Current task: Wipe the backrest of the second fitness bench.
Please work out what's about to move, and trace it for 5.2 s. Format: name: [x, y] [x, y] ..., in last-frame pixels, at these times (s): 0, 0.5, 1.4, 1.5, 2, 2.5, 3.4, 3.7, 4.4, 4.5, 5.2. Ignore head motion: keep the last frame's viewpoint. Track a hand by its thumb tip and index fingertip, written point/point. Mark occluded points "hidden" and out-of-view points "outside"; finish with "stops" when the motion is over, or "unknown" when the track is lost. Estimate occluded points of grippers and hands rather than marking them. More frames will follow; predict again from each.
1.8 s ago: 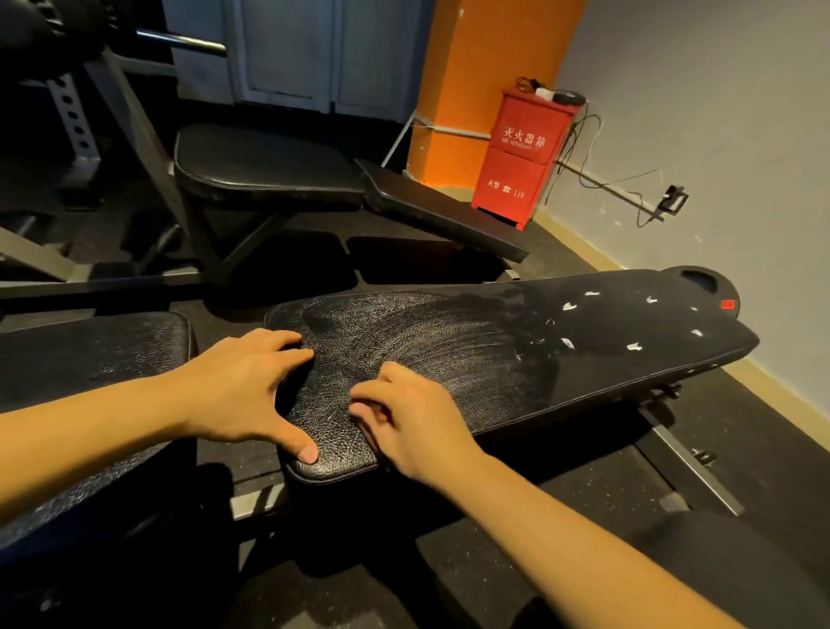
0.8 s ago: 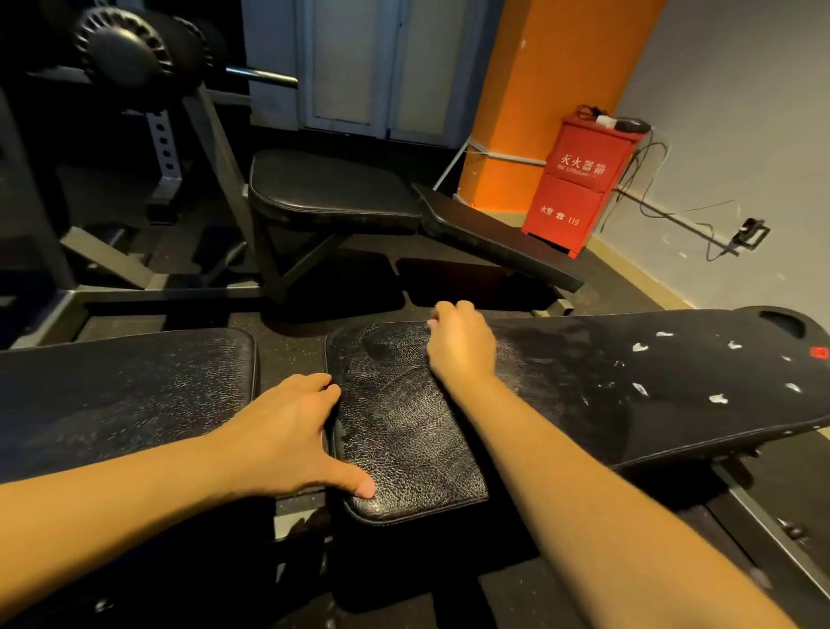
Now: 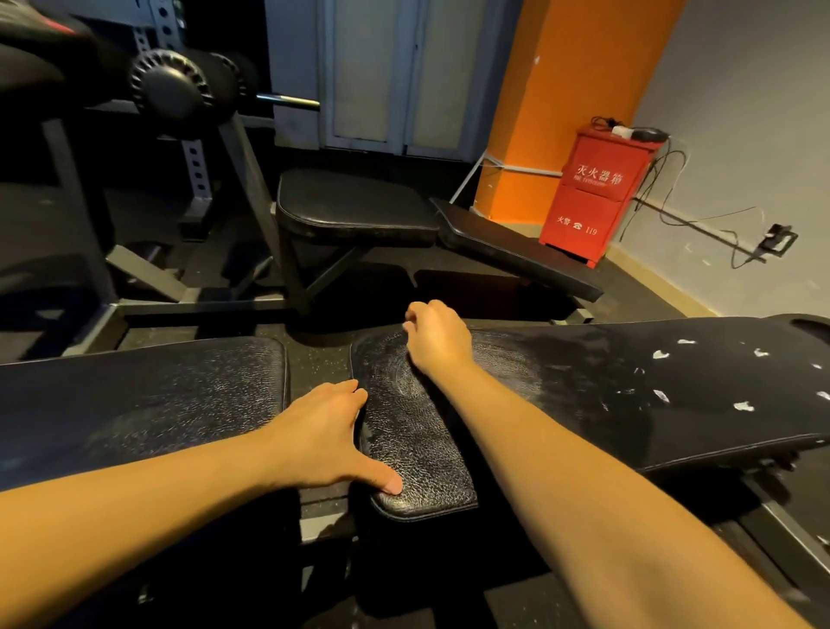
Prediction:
reddish-brown cleaning cloth: [421, 364] [421, 333] [453, 368] [457, 373] [479, 399] [390, 434] [389, 346] [358, 379] [464, 358] [493, 343] [434, 326]
left hand: [405, 489]/[368, 407] [385, 494]/[367, 376] [390, 502]/[359, 392] [391, 499]/[359, 395] [392, 503]/[360, 394] [389, 501]/[358, 406] [398, 499]/[359, 439] [395, 500]/[360, 441] [389, 459]/[329, 422] [394, 446]/[343, 407] [444, 402]/[398, 353]
right hand: [409, 319]/[412, 319] [407, 328]/[409, 332] [456, 367]/[459, 369] [419, 406]/[416, 405] [475, 375]/[487, 381] [425, 458]/[408, 447] [405, 355]/[412, 345] [380, 391]/[378, 378] [475, 376]/[485, 364] [500, 353]/[511, 349] [443, 335]/[448, 326]

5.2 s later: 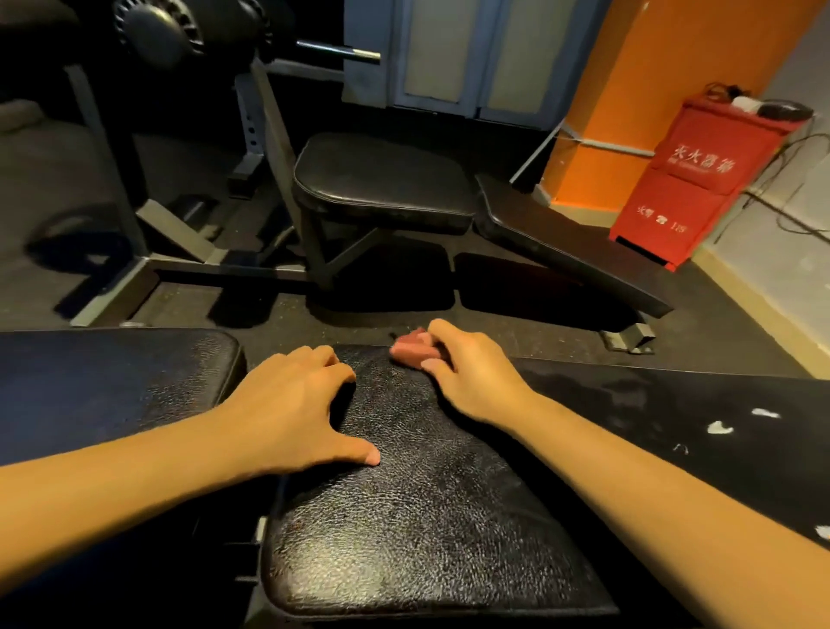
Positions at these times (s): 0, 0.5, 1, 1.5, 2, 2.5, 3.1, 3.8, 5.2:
reddish-brown cleaning cloth: [414, 349] [433, 386] [505, 466] [596, 551] [612, 463] [679, 486] outside outside outside
left hand: [388, 462]/[361, 378] [407, 462]/[357, 379] [426, 481]/[349, 425] outside/[435, 500] [584, 537]/[530, 445] [674, 468]/[661, 464] [813, 496]/[826, 500] outside outside/[627, 469]
right hand: [424, 362]/[432, 352] [444, 394]/[453, 382] [533, 472]/[506, 444] [626, 565]/[592, 529] [613, 461]/[621, 461] [681, 437]/[639, 444] outside outside outside

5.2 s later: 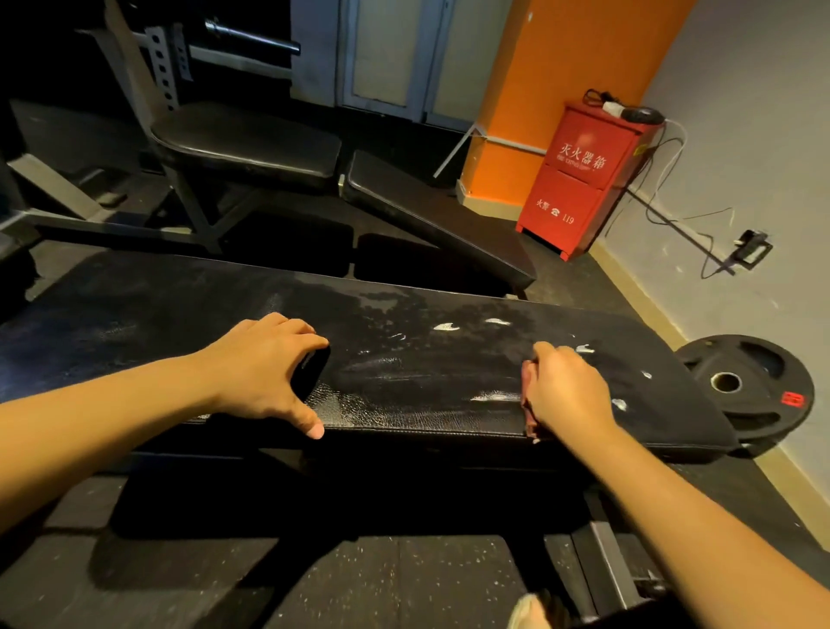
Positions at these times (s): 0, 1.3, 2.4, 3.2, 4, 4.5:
reddish-brown cleaning cloth: [529, 396] hidden hidden [330, 331] [362, 307] hidden
left hand: [329, 438]/[332, 342] [331, 430]/[329, 319] [324, 395]/[305, 313] [328, 399]/[278, 328] [259, 422]/[234, 316] [260, 422]/[229, 330]
right hand: [537, 362]/[541, 364] [520, 316]/[525, 312] [490, 311]/[493, 317] [329, 324]/[339, 320] [361, 299]/[366, 311] [320, 334]/[325, 343]

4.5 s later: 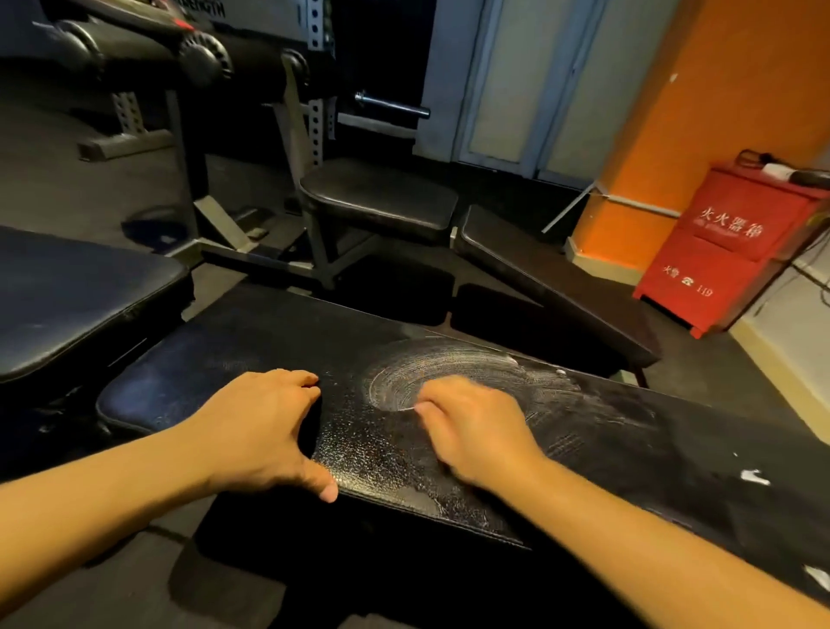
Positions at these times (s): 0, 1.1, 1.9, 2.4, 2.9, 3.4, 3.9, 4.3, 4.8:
reddish-brown cleaning cloth: hidden hidden hidden hidden [572, 486] [486, 426] [415, 376] [367, 343] [367, 336]
left hand: [350, 493]/[334, 379] [358, 523]/[365, 393] [387, 526]/[393, 397] [395, 539]/[394, 400] [384, 522]/[389, 393] [363, 503]/[372, 383] [364, 505]/[375, 387] [361, 503]/[345, 402] [347, 498]/[333, 401]
right hand: [422, 400]/[425, 409] [427, 411]/[430, 416] [451, 490]/[448, 485] [484, 497]/[477, 496] [492, 438]/[480, 436] [587, 394]/[589, 387] [587, 364]/[591, 368] [356, 348]/[361, 348] [364, 334]/[368, 338]

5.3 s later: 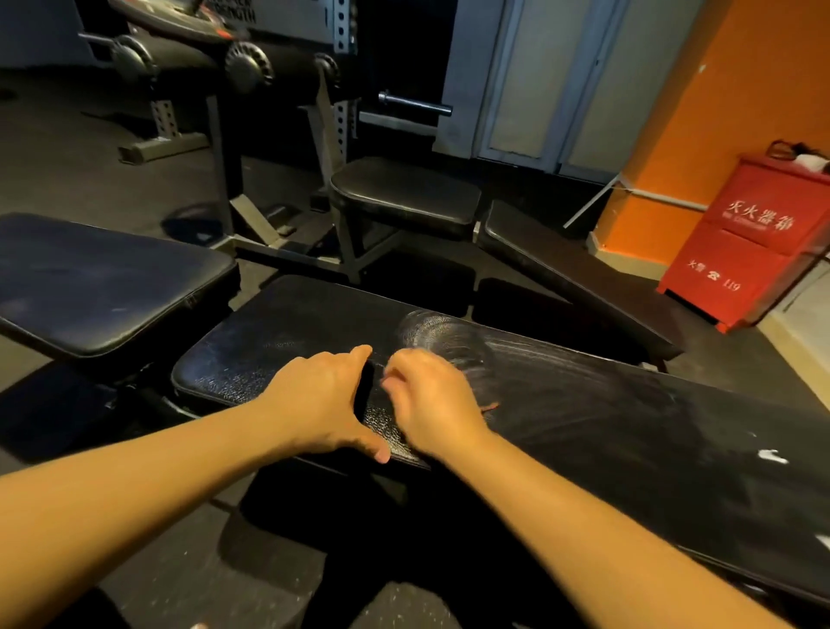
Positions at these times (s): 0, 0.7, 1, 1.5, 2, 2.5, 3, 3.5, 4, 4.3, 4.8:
reddish-brown cleaning cloth: [392, 379] [503, 413] [507, 409] [544, 410] [473, 427] [481, 411] [418, 402] [438, 336] [565, 348] [450, 339] [587, 403]
left hand: [394, 458]/[371, 347] [391, 465]/[381, 350] [393, 464]/[382, 351] [395, 463]/[384, 354] [457, 406]/[455, 343] [447, 389]/[438, 372] [377, 389]/[365, 368] [352, 446]/[350, 365] [390, 446]/[379, 365] [395, 457]/[387, 370] [418, 474]/[419, 386]
right hand: [392, 377]/[395, 382] [496, 411]/[494, 414] [510, 402]/[508, 407] [542, 402]/[545, 408] [477, 380]/[469, 378] [515, 361]/[510, 365] [364, 431]/[382, 388] [408, 353]/[419, 327] [537, 349]/[550, 350] [420, 350]/[426, 343] [527, 402]/[549, 394]

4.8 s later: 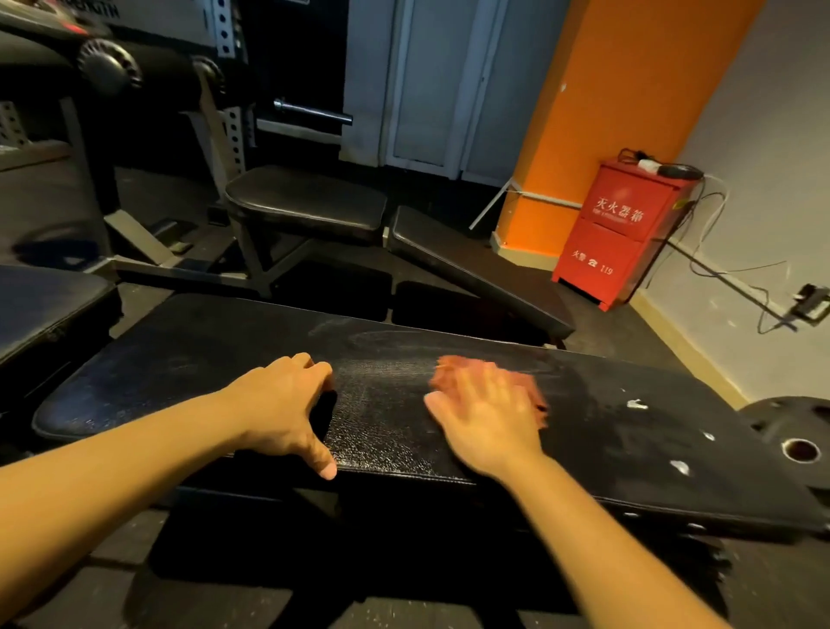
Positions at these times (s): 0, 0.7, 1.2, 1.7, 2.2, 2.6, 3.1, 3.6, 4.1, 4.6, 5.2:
reddish-brown cleaning cloth: [490, 383] [558, 437] [541, 466] [586, 450] [672, 451] [729, 475] [723, 460] [673, 466] [702, 410] [698, 385] [611, 401]
left hand: [337, 477]/[334, 390] [411, 482]/[400, 402] [536, 449]/[508, 415] [567, 427]/[549, 408] [647, 441]/[721, 445] [723, 491]/[712, 451] [641, 494]/[616, 454] [658, 514]/[603, 448] [635, 511]/[578, 416] [641, 513]/[584, 419] [641, 513]/[574, 442]
right hand: [437, 390]/[459, 381] [533, 450]/[525, 428] [576, 446]/[558, 411] [594, 432]/[613, 433] [658, 411]/[644, 425] [728, 439]/[707, 444] [752, 433]/[722, 425] [695, 476]/[668, 467] [715, 420]/[701, 416] [707, 387]/[694, 391] [622, 406]/[609, 406]

